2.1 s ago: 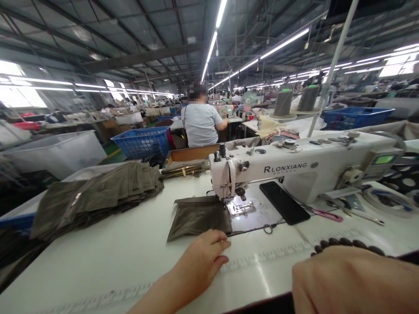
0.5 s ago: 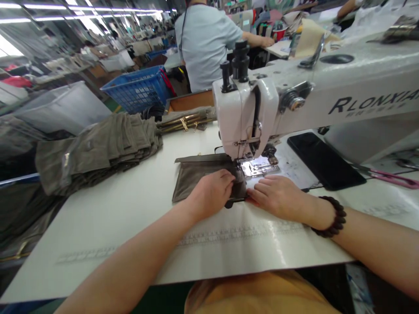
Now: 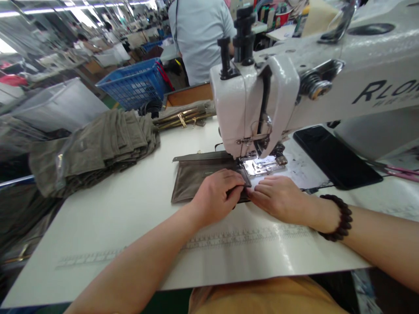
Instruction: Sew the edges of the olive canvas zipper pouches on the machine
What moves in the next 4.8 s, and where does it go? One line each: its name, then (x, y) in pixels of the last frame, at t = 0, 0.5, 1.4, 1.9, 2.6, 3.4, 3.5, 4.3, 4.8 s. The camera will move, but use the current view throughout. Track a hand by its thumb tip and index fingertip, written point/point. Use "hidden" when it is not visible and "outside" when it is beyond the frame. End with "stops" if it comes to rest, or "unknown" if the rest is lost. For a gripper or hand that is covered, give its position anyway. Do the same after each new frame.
olive canvas zipper pouch: (209, 177) (209, 177) (209, 178) (208, 173) (205, 157) (199, 169) (210, 212) (221, 212) (229, 228)
left hand: (240, 185)/(247, 187) (245, 195)/(249, 197) (247, 199)/(247, 197) (242, 193)/(246, 190) (236, 174)/(240, 172) (235, 175)/(237, 175) (236, 180)/(237, 180) (240, 263)/(245, 239) (214, 242)/(224, 237)
right hand: (251, 195)/(256, 200) (255, 208)/(258, 207) (260, 208)/(253, 197) (257, 200)/(250, 190) (252, 188)/(248, 181) (254, 187)/(249, 181) (256, 187)/(249, 181) (271, 229)/(278, 230) (272, 263)/(262, 246)

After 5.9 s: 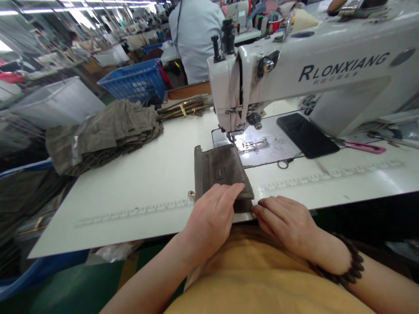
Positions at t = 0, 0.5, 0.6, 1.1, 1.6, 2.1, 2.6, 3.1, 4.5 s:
olive canvas zipper pouch: (223, 179) (223, 177) (222, 177) (223, 178) (223, 178) (224, 179) (224, 177) (220, 164) (208, 131)
left hand: (229, 201)/(244, 188) (241, 209)/(243, 207) (238, 207)/(242, 207) (238, 206)/(247, 195) (242, 212)/(246, 203) (244, 212)/(245, 203) (240, 213)/(249, 202) (233, 193)/(239, 187) (221, 152)/(228, 147)
right hand: (259, 213)/(253, 211) (260, 212)/(254, 212) (259, 207)/(255, 208) (248, 210)/(259, 221) (252, 211)/(256, 223) (261, 211)/(255, 203) (267, 212)/(260, 213) (253, 192)/(249, 195) (237, 162)/(235, 156)

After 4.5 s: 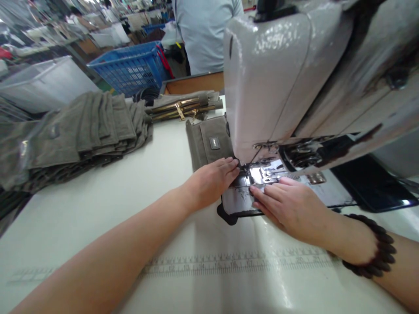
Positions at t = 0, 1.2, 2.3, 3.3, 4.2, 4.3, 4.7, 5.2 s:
olive canvas zipper pouch: (213, 148) (201, 174) (212, 216) (206, 189) (205, 181) (205, 181) (205, 180) (204, 177)
left hand: (230, 180)/(239, 172) (242, 195)/(239, 178) (249, 238)/(258, 212) (243, 201)/(249, 192) (245, 197)/(247, 188) (244, 196)/(247, 187) (237, 195)/(248, 184) (226, 187)/(244, 179)
right hand: (255, 203)/(250, 189) (256, 202)/(252, 191) (291, 239)/(268, 224) (265, 200)/(257, 196) (262, 191)/(259, 191) (263, 190)/(263, 188) (263, 188)/(260, 174) (264, 187)/(261, 179)

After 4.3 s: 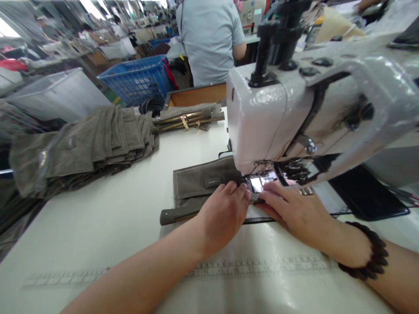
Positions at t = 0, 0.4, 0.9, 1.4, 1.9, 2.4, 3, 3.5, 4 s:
olive canvas zipper pouch: (209, 189) (209, 188) (208, 185) (209, 187) (209, 187) (209, 180) stops
left hand: (246, 204)/(248, 195) (239, 203)/(249, 192) (228, 195)/(246, 187) (242, 205)/(246, 201) (244, 204)/(246, 202) (244, 195)/(248, 193) stops
right hand: (263, 199)/(263, 196) (263, 196)/(260, 183) (264, 196)/(262, 188) (265, 203)/(260, 200) (264, 197)/(256, 198) (262, 189)/(252, 188) stops

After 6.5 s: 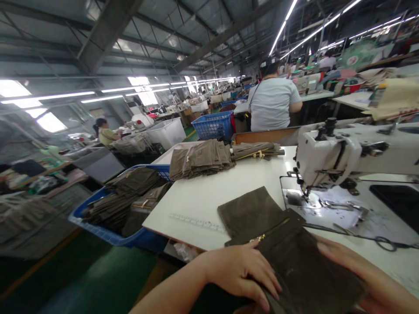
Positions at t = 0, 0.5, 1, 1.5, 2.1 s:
olive canvas zipper pouch: (291, 253) (292, 261) (307, 272) (337, 264) (313, 260)
left hand: (277, 305)/(285, 307) (282, 255)/(291, 212) (329, 253)/(320, 225) (317, 232)/(323, 220) (326, 222)/(317, 219)

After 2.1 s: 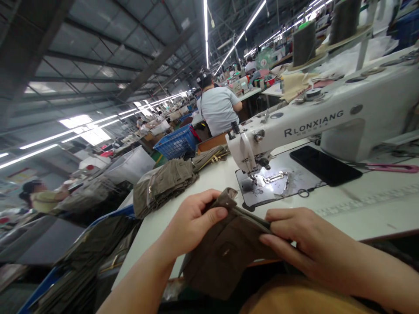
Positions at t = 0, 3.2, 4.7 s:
olive canvas zipper pouch: (228, 244) (235, 217) (241, 218)
left hand: (228, 210)/(230, 208) (243, 190)/(246, 192) (247, 189)/(250, 191)

